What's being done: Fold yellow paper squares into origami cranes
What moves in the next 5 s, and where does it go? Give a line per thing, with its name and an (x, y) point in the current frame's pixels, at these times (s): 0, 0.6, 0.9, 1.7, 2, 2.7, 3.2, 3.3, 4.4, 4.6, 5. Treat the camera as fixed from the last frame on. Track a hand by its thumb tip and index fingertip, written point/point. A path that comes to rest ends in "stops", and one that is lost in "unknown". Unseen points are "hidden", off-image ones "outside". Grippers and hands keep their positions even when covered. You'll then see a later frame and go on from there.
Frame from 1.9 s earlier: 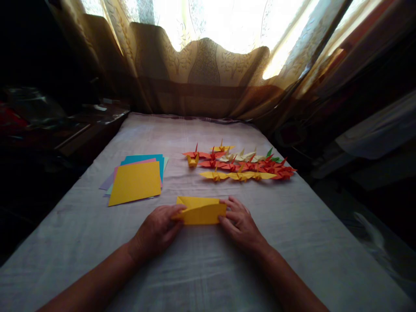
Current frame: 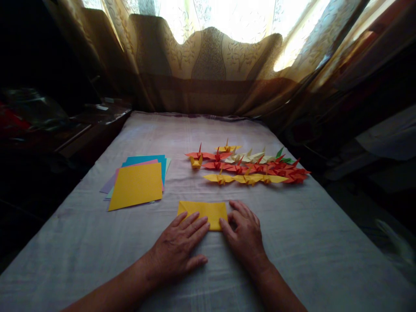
yellow creased paper square: (203, 215) (201, 213) (202, 213) (202, 217) (202, 216) (204, 217) (202, 208) (203, 208) (199, 205) (198, 209) (196, 213)
left hand: (207, 262)/(211, 227) (206, 260)/(211, 227) (205, 260)/(211, 228) (169, 256)/(181, 231) (181, 225)/(181, 217) (190, 219)/(189, 206) (190, 228)/(196, 230) (193, 232)/(202, 231) (195, 233)/(200, 223) (186, 234)/(195, 224) (188, 237)/(189, 236)
right hand: (224, 219)/(227, 223) (215, 233)/(209, 231) (220, 239)/(212, 232) (229, 240)/(220, 233) (227, 221)/(221, 217) (220, 220)/(220, 201) (227, 211)/(220, 207) (232, 211)/(223, 209) (209, 240)/(204, 236) (219, 231)/(213, 234) (220, 231)/(218, 234)

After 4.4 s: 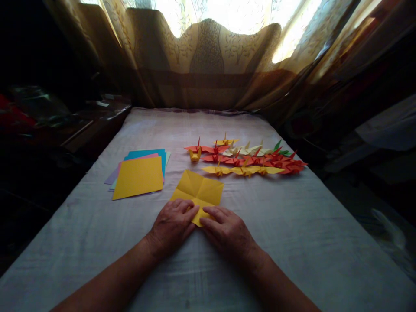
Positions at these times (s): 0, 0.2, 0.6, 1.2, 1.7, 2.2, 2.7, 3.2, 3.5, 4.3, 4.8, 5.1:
left hand: (193, 221)/(198, 211) (185, 221)/(193, 213) (186, 223)/(188, 223) (184, 208)/(188, 198) (204, 238)/(208, 221) (203, 238)/(208, 220) (202, 237)/(208, 220) (201, 236)/(208, 220) (202, 237)/(208, 220) (199, 241)/(208, 221) (175, 242)/(188, 220) (160, 240)/(175, 220)
right hand: (206, 226)/(201, 222) (216, 218)/(210, 221) (217, 219)/(216, 221) (218, 215)/(218, 220) (219, 215)/(217, 217) (221, 216)/(219, 218) (224, 216)/(222, 218) (217, 211)/(218, 201) (214, 215)/(216, 199) (224, 216)/(225, 198) stops

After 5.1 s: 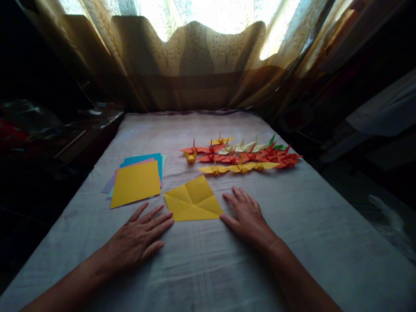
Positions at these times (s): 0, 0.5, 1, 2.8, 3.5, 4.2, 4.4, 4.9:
yellow creased paper square: (192, 202) (193, 203) (201, 220) (198, 209) stops
orange-red paper crane: (194, 150) (194, 150) (194, 150) hidden (199, 141) stops
yellow paper crane with raised wings: (190, 157) (190, 157) (190, 157) (190, 157) (190, 157) (188, 146) stops
left hand: (162, 244)/(175, 222) (166, 228)/(172, 222) (178, 213)/(178, 215) unknown
right hand: (224, 214)/(223, 196) (219, 212)/(215, 203) (225, 198)/(223, 199) (227, 181)/(228, 192) stops

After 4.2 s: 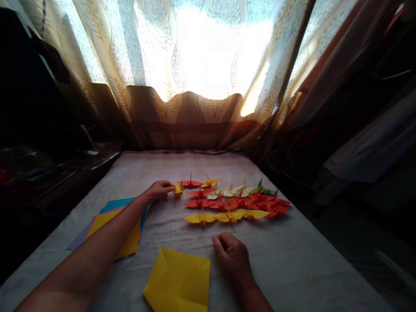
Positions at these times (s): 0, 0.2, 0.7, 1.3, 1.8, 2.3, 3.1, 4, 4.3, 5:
yellow paper crane with raised wings: (178, 189) (179, 187) (180, 187) (180, 186) (171, 188) (179, 176) stops
cream paper crane: (217, 193) (217, 193) (217, 193) (217, 193) (217, 193) (217, 193) (217, 193) (217, 193) (217, 193) (213, 175)
left hand: (178, 188)/(173, 190) (177, 185)/(175, 186) (176, 183)/(173, 181) (173, 184)/(175, 181) (167, 189)/(166, 188) (176, 176)/(173, 174) (175, 179)/(174, 175) (161, 209)/(164, 205) stops
right hand: (215, 235)/(217, 248) (215, 235)/(217, 248) (215, 235)/(218, 249) (215, 236)/(217, 248) (215, 235)/(217, 249) (215, 236)/(217, 249) (215, 235)/(216, 248) (224, 212)/(224, 219) (222, 181)/(223, 181) (218, 165)/(219, 168)

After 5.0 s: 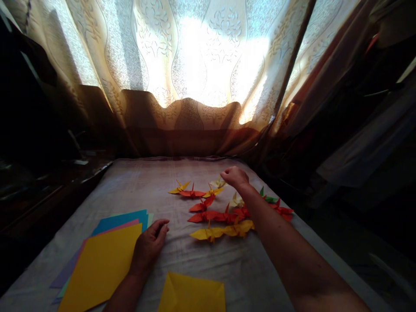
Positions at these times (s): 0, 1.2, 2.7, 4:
yellow paper crane: (211, 193) (211, 193) hidden (222, 182)
cream paper crane: (216, 185) (201, 185) stops
right hand: (222, 174)/(222, 177) (210, 177)/(213, 177) unknown

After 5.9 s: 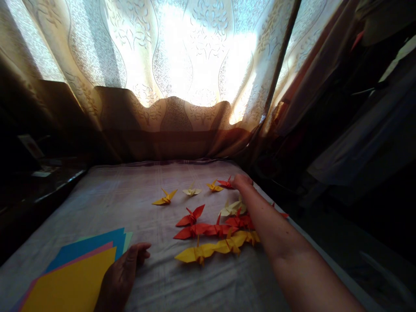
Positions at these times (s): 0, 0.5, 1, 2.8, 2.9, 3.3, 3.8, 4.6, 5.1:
yellow paper crane: (214, 187) (213, 187) (203, 187) stops
cream paper crane: (230, 210) (230, 210) (230, 210) (230, 210) (230, 210) (230, 209) (220, 192) (227, 189) hidden
red paper crane: (191, 218) (191, 218) (191, 218) (191, 218) (191, 218) (191, 218) (191, 218) (191, 217) (202, 197)
right hand: (230, 182)/(235, 180) (217, 188)/(221, 191) (206, 186)/(211, 185) (229, 185)/(232, 189) (229, 192)/(232, 195) (228, 201)/(228, 201) (221, 185)/(224, 183) (201, 205)/(205, 207) (210, 194)/(213, 192)

